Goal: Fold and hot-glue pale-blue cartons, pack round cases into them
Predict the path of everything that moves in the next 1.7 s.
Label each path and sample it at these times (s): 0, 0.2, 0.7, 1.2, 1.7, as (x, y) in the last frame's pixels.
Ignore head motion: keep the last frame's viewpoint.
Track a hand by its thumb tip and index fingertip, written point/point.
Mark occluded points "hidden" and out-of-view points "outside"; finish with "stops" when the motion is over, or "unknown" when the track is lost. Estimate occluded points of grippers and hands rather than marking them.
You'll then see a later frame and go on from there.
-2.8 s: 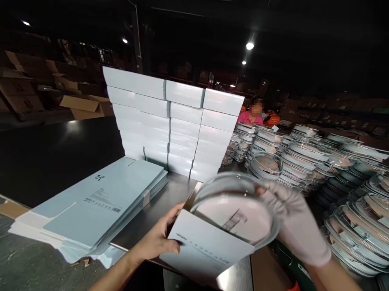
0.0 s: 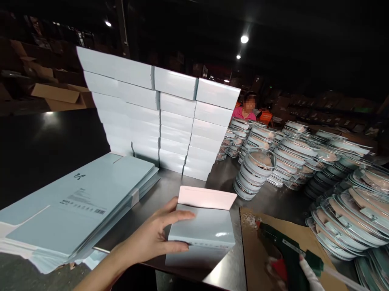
pale-blue carton: (201, 230) (201, 229) (200, 233) (193, 232) (234, 192)
green hot-glue gun: hidden (283, 253) (290, 258) stops
left hand: (188, 247)/(196, 217) (188, 247)/(196, 218) (184, 246)/(185, 222) (175, 223)/(179, 213) (170, 215)/(173, 209)

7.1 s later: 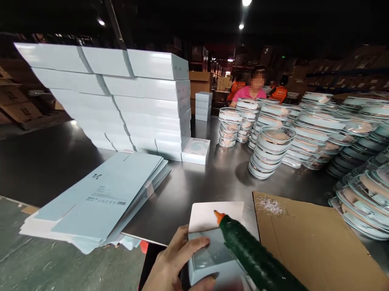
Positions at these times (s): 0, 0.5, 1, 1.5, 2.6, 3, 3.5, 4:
pale-blue carton: (216, 247) (215, 253) (214, 260) (219, 274) (225, 232) (187, 222) (199, 221) (218, 220)
round clear-rimmed beauty case: (277, 137) (277, 137) (277, 137) (277, 137) (277, 137) (279, 138) (249, 170) (212, 211)

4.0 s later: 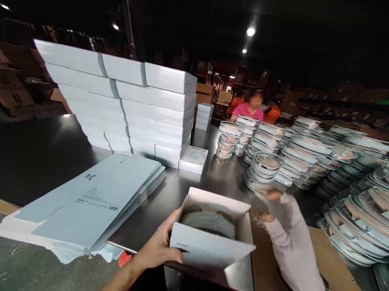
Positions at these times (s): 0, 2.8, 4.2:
pale-blue carton: (211, 234) (209, 236) (227, 181)
green hot-glue gun: hidden (294, 258) (281, 241)
left hand: (183, 259)/(194, 209) (190, 250)/(198, 222) (160, 205)/(156, 187)
right hand: (261, 213)/(263, 201) (299, 261)/(301, 254) (222, 198)/(232, 185)

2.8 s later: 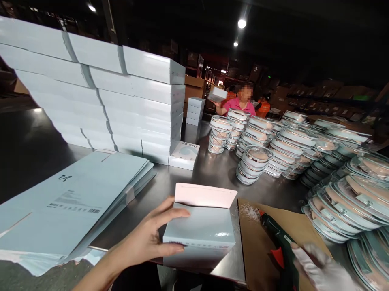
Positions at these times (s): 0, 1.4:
pale-blue carton: (201, 230) (218, 175)
green hot-glue gun: (281, 242) (269, 228)
left hand: (180, 245)/(189, 217) (147, 203)/(141, 185)
right hand: (286, 245)/(287, 238) (213, 192)/(223, 178)

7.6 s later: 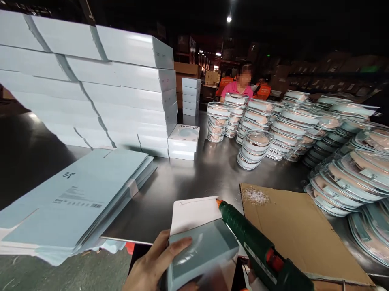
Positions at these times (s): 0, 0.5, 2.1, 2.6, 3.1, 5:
pale-blue carton: (197, 248) (197, 255) (208, 231) (201, 224) (195, 217) (208, 203)
green hot-glue gun: hidden (288, 224) (281, 215) (281, 215) (281, 215) hidden
round clear-rimmed beauty case: (258, 138) (258, 138) (258, 138) (260, 136) (236, 172) hidden

